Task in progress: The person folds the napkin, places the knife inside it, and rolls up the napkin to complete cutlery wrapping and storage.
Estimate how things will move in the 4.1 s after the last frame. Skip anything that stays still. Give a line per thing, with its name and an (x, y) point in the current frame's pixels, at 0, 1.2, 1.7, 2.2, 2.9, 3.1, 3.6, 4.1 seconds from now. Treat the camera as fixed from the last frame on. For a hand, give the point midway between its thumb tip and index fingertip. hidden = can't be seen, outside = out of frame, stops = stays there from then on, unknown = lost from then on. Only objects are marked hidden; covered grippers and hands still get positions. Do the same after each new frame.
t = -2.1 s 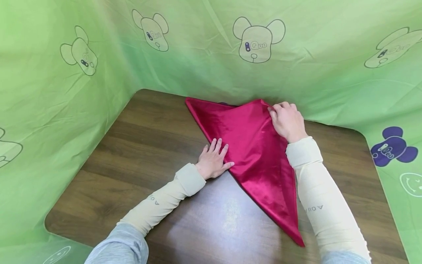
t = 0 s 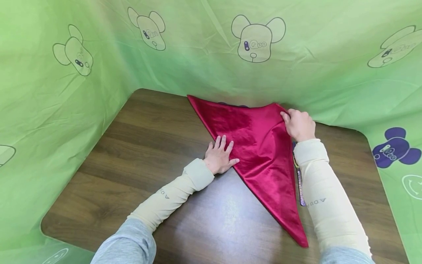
right hand: (291, 114) (296, 123) (293, 127) (290, 130) (283, 130) stops

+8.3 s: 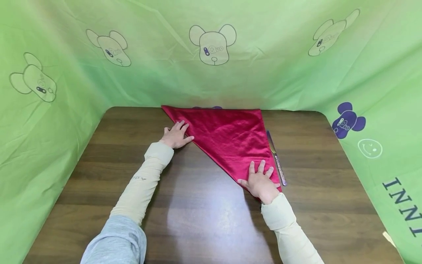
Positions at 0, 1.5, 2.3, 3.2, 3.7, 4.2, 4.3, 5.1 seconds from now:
red satin napkin: (231, 142) (220, 155) (216, 165) (217, 173) (218, 173) stops
left hand: (194, 130) (179, 157) (173, 185) (168, 187) stops
right hand: (250, 173) (251, 185) (253, 193) (262, 201) (265, 201) (269, 198) stops

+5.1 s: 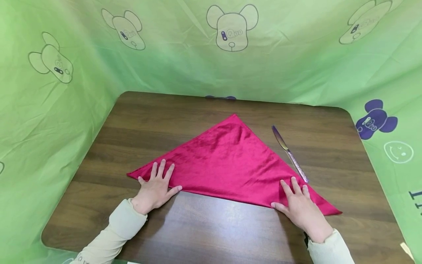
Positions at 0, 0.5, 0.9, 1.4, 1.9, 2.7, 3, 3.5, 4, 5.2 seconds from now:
iridescent table knife: (288, 151) (288, 151) (289, 152) (288, 152) (288, 152) (288, 151) (291, 146) (289, 144) (282, 146) (263, 153)
right hand: (283, 195) (295, 176) (299, 160) (299, 163) (301, 165) (301, 163) (302, 158) (299, 155) (293, 158) (278, 163)

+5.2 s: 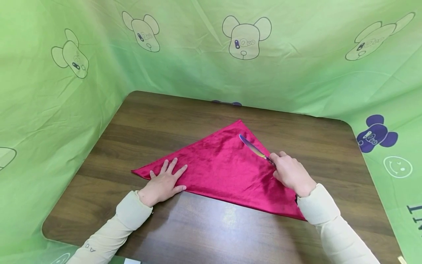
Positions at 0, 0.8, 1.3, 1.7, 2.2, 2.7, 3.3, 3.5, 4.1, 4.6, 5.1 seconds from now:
iridescent table knife: (267, 158) (254, 169) (246, 174) (241, 178) (237, 184) (234, 189) (235, 193) stops
right hand: (281, 168) (270, 177) (262, 183) (258, 187) (254, 190) (250, 194) (252, 198) stops

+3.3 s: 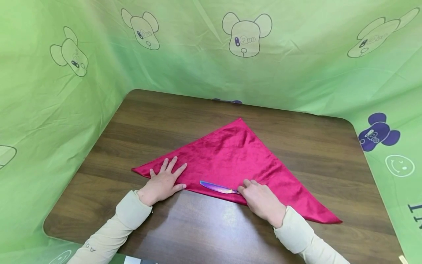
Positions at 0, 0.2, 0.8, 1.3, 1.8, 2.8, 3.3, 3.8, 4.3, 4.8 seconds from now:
right hand: (252, 197) (250, 197) (251, 198) (252, 198) (251, 198) (280, 195) (281, 199) stops

